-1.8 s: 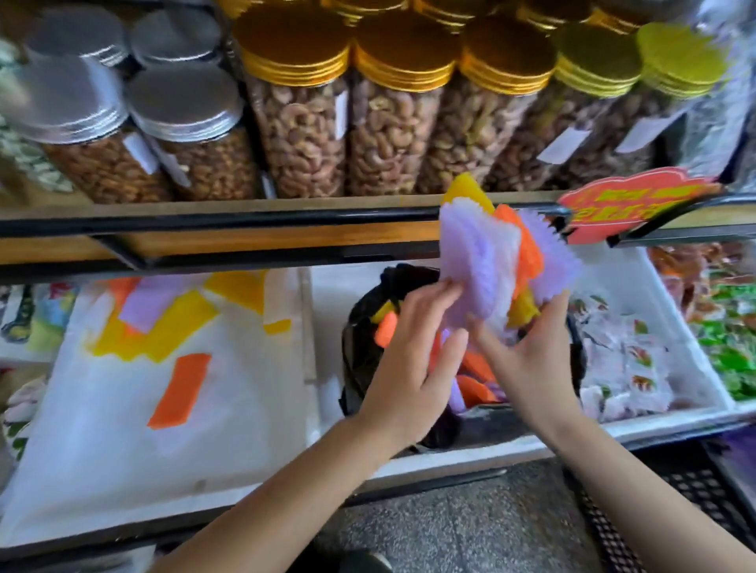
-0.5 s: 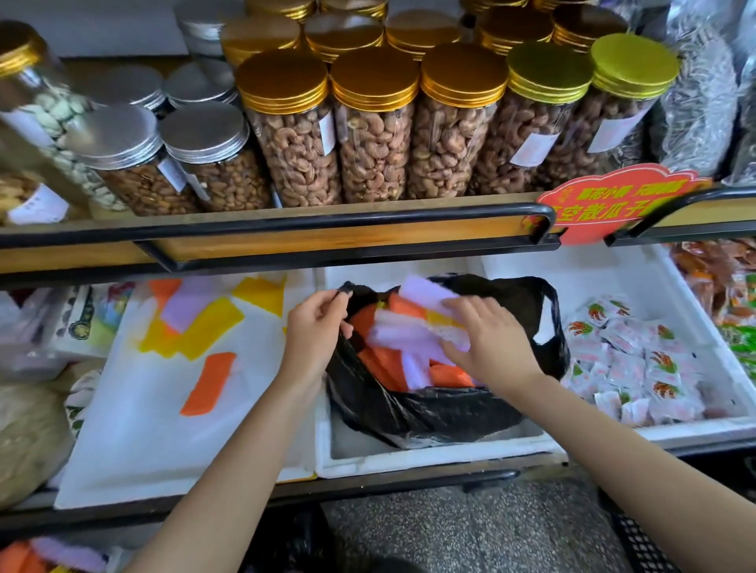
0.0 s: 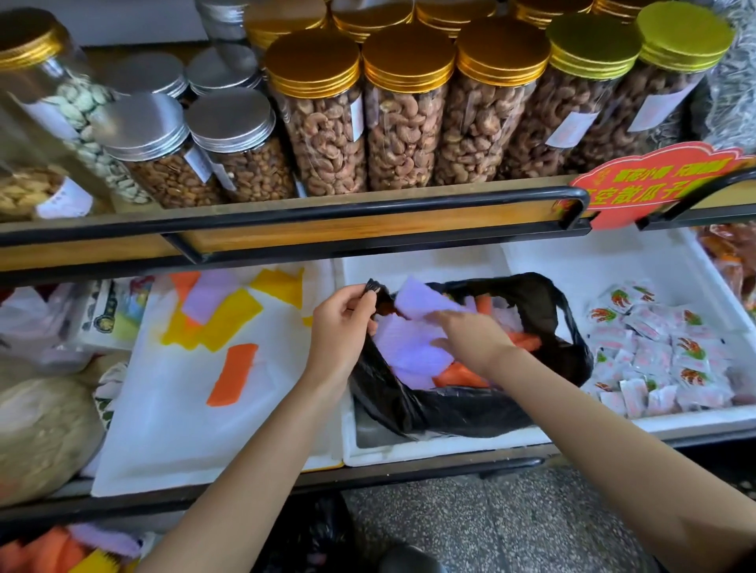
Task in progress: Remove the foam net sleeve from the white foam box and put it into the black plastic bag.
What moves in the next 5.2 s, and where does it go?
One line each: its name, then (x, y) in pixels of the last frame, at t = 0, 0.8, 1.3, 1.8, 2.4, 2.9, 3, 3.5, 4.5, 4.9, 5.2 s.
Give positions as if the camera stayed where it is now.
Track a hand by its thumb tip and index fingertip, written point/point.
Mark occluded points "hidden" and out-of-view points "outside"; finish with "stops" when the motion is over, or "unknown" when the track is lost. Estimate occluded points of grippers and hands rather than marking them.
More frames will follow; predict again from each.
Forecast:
black plastic bag: (467, 360) (484, 355) stops
bunch of purple, orange and yellow foam net sleeves: (423, 337) (456, 338) stops
orange foam net sleeve: (233, 375) (233, 375) (233, 375) (197, 369) (213, 361) (213, 341) (213, 341) (206, 342) (141, 348) (121, 349) (122, 354)
white foam net sleeve: hidden hidden (260, 377) (257, 378) (232, 390) (225, 373) (225, 373) (228, 367) (158, 376) (139, 374) (139, 377)
yellow and white foam net sleeve pair: (314, 292) (314, 292) (314, 292) (314, 292) (314, 292) (314, 292) (311, 286) (235, 325) (179, 358) (167, 352) (169, 356)
white foam net sleeve: hidden hidden hidden (227, 265) (227, 265) (227, 265) (227, 265) (227, 265) (235, 273) (231, 309) (211, 343)
left hand: (368, 292)/(374, 289) (238, 389)/(246, 381) (231, 390)/(218, 389) (196, 385)/(196, 391) (201, 388)/(213, 379) (217, 373)/(224, 369) (218, 373)/(224, 369) (221, 363)/(215, 363) (181, 366)/(164, 363) (165, 368)/(155, 359) (163, 372)/(155, 360)
right hand: (434, 331)/(425, 304) (291, 367)/(282, 353) (251, 396)/(271, 371) (275, 377)/(288, 373) (252, 375)/(254, 366) (285, 328)/(299, 296) (308, 327)/(316, 290) (243, 345)/(248, 328) (258, 284)/(261, 274) (266, 316)/(269, 307) (236, 362)/(245, 358)

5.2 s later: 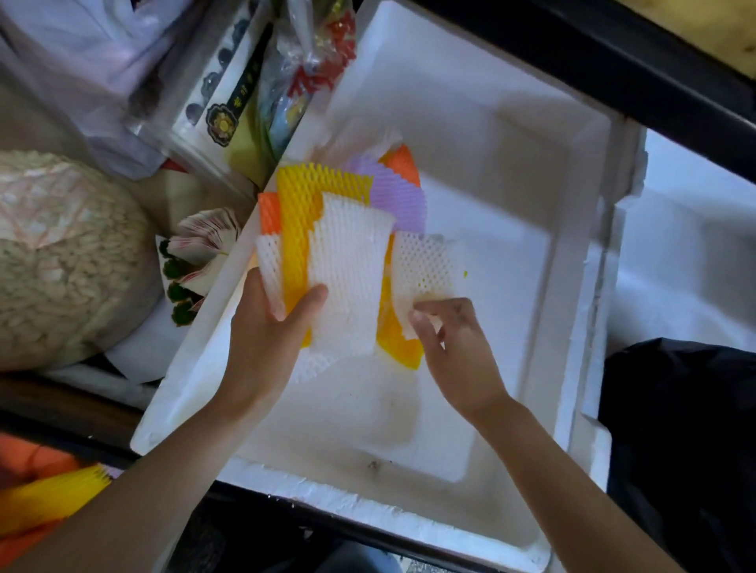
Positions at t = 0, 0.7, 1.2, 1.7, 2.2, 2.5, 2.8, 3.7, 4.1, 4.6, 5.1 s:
black plastic bag: (685, 443) (685, 443) (685, 443) (685, 443) (631, 420) (631, 413) (606, 393) (632, 428) stops
orange foam net sleeve: (269, 219) (296, 268) outside hidden outside outside outside outside outside hidden hidden
white foam net sleeve: (270, 269) (302, 324) outside hidden hidden hidden hidden hidden hidden hidden hidden
yellow and white foam net sleeve pair: (337, 260) (360, 313) hidden hidden outside outside outside hidden hidden hidden hidden
white foam net sleeve: (425, 278) (450, 325) hidden hidden hidden hidden hidden hidden hidden hidden hidden
yellow foam net sleeve: (398, 331) (447, 344) outside hidden hidden hidden hidden hidden hidden hidden hidden
yellow foam net sleeve: (341, 291) (341, 291) (341, 291) (341, 291) (341, 291) (341, 291) (341, 291) (341, 291) (341, 291) (341, 291) (328, 320)
purple foam net sleeve: (393, 195) (393, 195) (393, 195) (393, 195) (393, 195) (393, 195) (393, 195) (393, 195) (393, 195) (393, 195) (369, 223)
left hand: (319, 286)/(297, 247) (352, 335)/(315, 319) outside unknown
right hand: (413, 313)/(417, 306) (444, 326)/(468, 315) outside unknown

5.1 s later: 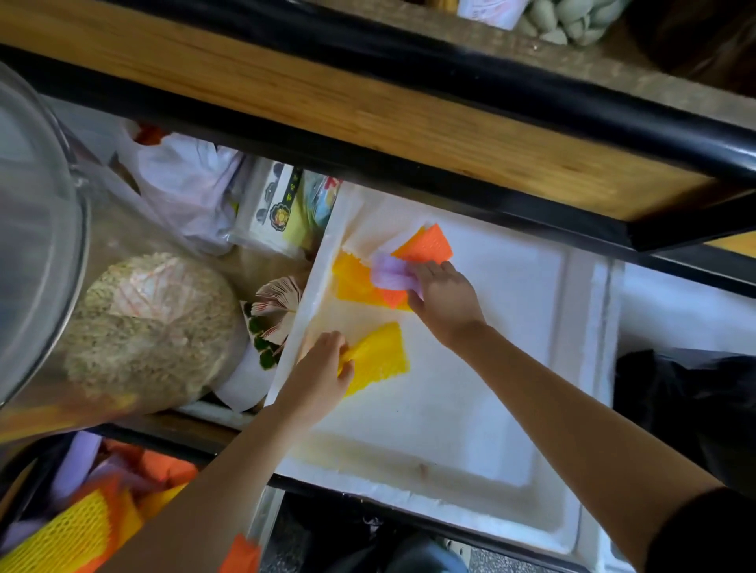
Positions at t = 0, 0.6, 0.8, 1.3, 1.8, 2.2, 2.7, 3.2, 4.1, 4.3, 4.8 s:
yellow foam net sleeve: (373, 357) (355, 427) (317, 431) (285, 425) (300, 445) (291, 444) (315, 494) (273, 507) (302, 562) outside outside
purple foam net sleeve: (397, 273) (383, 376) (347, 380) (318, 372) (334, 390) (316, 382) (315, 363) (264, 377) (291, 415) (329, 414) (666, 546)
orange foam net sleeve: (422, 250) (422, 250) (422, 250) (423, 310) (415, 398) (441, 391) (354, 404) (306, 420) (332, 459) (373, 451) (682, 566)
white foam net sleeve: (378, 234) (378, 234) (378, 234) (378, 234) (378, 234) (378, 234) (378, 234) (396, 337) (399, 426) (421, 472) outside
yellow foam net sleeve: (360, 281) (360, 281) (360, 281) (360, 281) (360, 281) (360, 281) (360, 281) (360, 281) (433, 407) (437, 418) outside
left hand: (350, 352)/(342, 347) (386, 379)/(366, 365) (347, 377)/(331, 368) (319, 371)/(303, 357) (330, 391)/(318, 373) (321, 381)/(302, 368) (361, 407)/(341, 370) (300, 418)/(287, 388) (337, 467)/(304, 431) (370, 456)/(342, 442) outside/(673, 572)
right hand: (418, 300)/(418, 278) (395, 376)/(380, 355) (409, 333)/(408, 304) (420, 359)/(417, 320) (426, 394)/(427, 347) (448, 388)/(447, 373) (370, 390)/(381, 377) (409, 346)/(443, 335) (413, 430)/(441, 413) (412, 468)/(443, 433) outside/(711, 557)

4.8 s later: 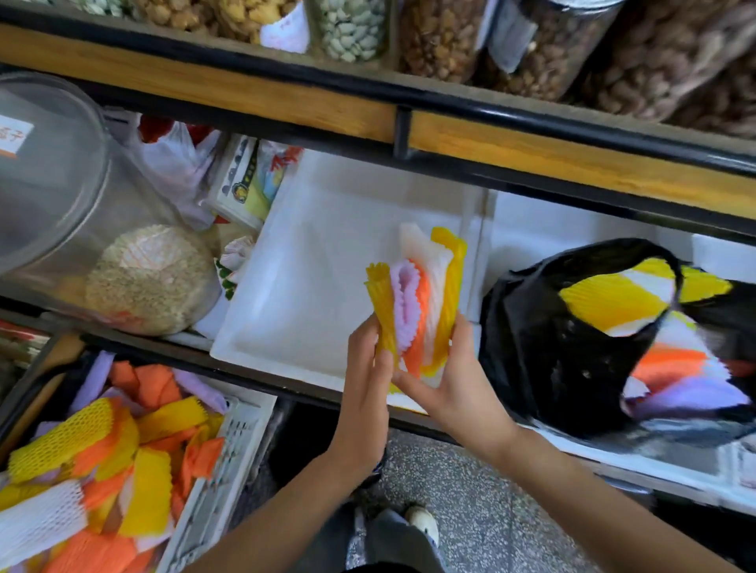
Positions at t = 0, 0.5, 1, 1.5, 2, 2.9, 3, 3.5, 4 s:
black plastic bag: (626, 348) (626, 348) (569, 347) (584, 344) (585, 352) (583, 349) (590, 350) (603, 424) outside
yellow foam net sleeve: (382, 310) outside outside (705, 394) (647, 394) (694, 459) (694, 459) hidden hidden
purple foam net sleeve: (405, 304) outside outside (633, 328) (588, 328) hidden hidden hidden hidden
orange foam net sleeve: (419, 319) outside outside hidden hidden hidden hidden hidden hidden
white foam net sleeve: (428, 278) outside outside hidden hidden hidden hidden hidden hidden
yellow foam net sleeve: (449, 289) outside outside outside (707, 322) (722, 363) (722, 363) hidden hidden
left hand: (399, 347)/(403, 311) (744, 351)/(750, 301) (671, 313)/(676, 310) (665, 288)/(671, 298) (640, 309)/(641, 312) (629, 331)/(633, 331) (634, 329)/(642, 327) (547, 456)/(599, 501) outside
right hand: (390, 371)/(433, 312) outside outside (660, 354)/(663, 293) (613, 353)/(611, 305) outside outside outside/(725, 421) outside

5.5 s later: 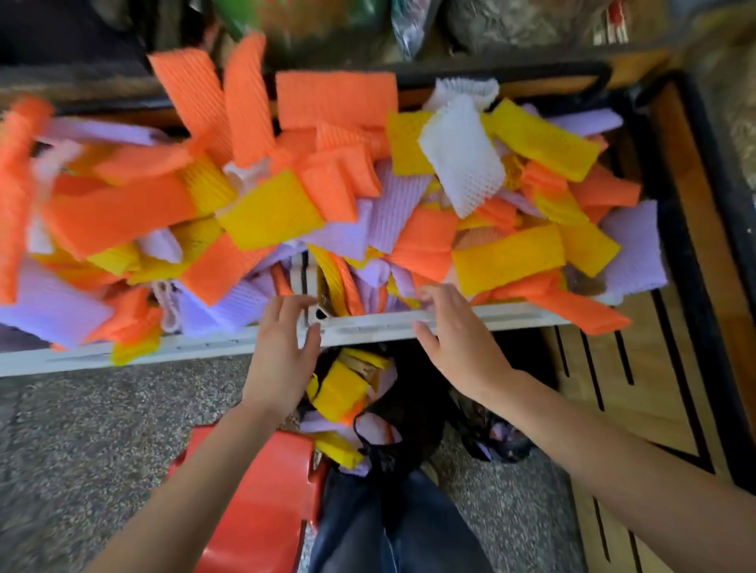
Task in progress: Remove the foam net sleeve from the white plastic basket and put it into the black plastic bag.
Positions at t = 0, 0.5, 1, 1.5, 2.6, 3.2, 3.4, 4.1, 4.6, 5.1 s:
black plastic bag: (372, 413) (372, 413) (372, 413) (372, 413) (366, 408) (360, 404) (361, 403) (376, 413) stops
yellow foam net sleeve: (270, 210) (270, 210) (271, 230) (319, 368) (247, 395) (367, 406) (395, 408) (387, 412) stops
bunch of orange foam net sleeves: (337, 177) (337, 177) (332, 187) (360, 316) (280, 429) (379, 404) (393, 437) stops
purple foam net sleeve: (340, 234) (340, 234) (340, 234) (340, 234) (340, 234) (340, 234) (340, 234) (340, 234) (323, 302) (331, 278)
purple foam net sleeve: (398, 207) (398, 207) (398, 207) (398, 207) (398, 207) (398, 207) (398, 207) (398, 207) (398, 207) (375, 205)
left hand: (312, 322)/(312, 303) (292, 225)/(270, 176) (269, 237)/(254, 208) (298, 337)/(317, 341) (292, 442)/(272, 426) (368, 413)/(360, 386) (385, 426)/(392, 404) (352, 387)/(362, 366) (329, 323)/(333, 298) (329, 253)/(331, 263)
right hand: (413, 319)/(417, 294) (328, 199)/(352, 113) (333, 205)/(362, 155) (374, 350)/(390, 308) (345, 443)/(370, 447) (403, 432)/(405, 443) (408, 426)/(412, 438) (423, 400)/(424, 387) (405, 266)/(404, 212) (393, 237)/(393, 218)

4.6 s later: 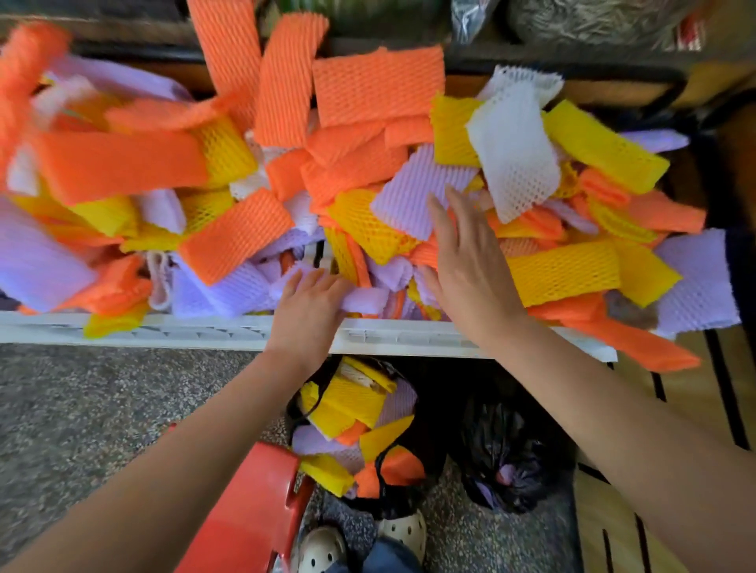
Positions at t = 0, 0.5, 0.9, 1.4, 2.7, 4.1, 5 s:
purple foam net sleeve: (337, 293) (349, 270) (384, 233) (373, 224) (419, 266) (334, 388) (320, 399)
purple foam net sleeve: (419, 193) (412, 185) (438, 248) (425, 238) (469, 277) (360, 401) (336, 409)
white foam net sleeve: (514, 151) (514, 151) (514, 151) (477, 177) (504, 292) (382, 384) (349, 412)
yellow foam net sleeve: (640, 266) (640, 266) (640, 266) (640, 266) (640, 266) (419, 418) (364, 434)
left hand: (338, 322)/(345, 295) (351, 237)/(352, 249) (433, 252)/(418, 240) (416, 246)/(406, 232) (508, 296)/(480, 265) (394, 442)/(382, 409) (341, 441)/(318, 418)
right hand: (432, 267)/(441, 203) (429, 224)/(431, 205) (483, 294)/(464, 256) (508, 182)/(523, 146) (618, 242)/(680, 191) (411, 480)/(397, 440) (394, 451)/(392, 468)

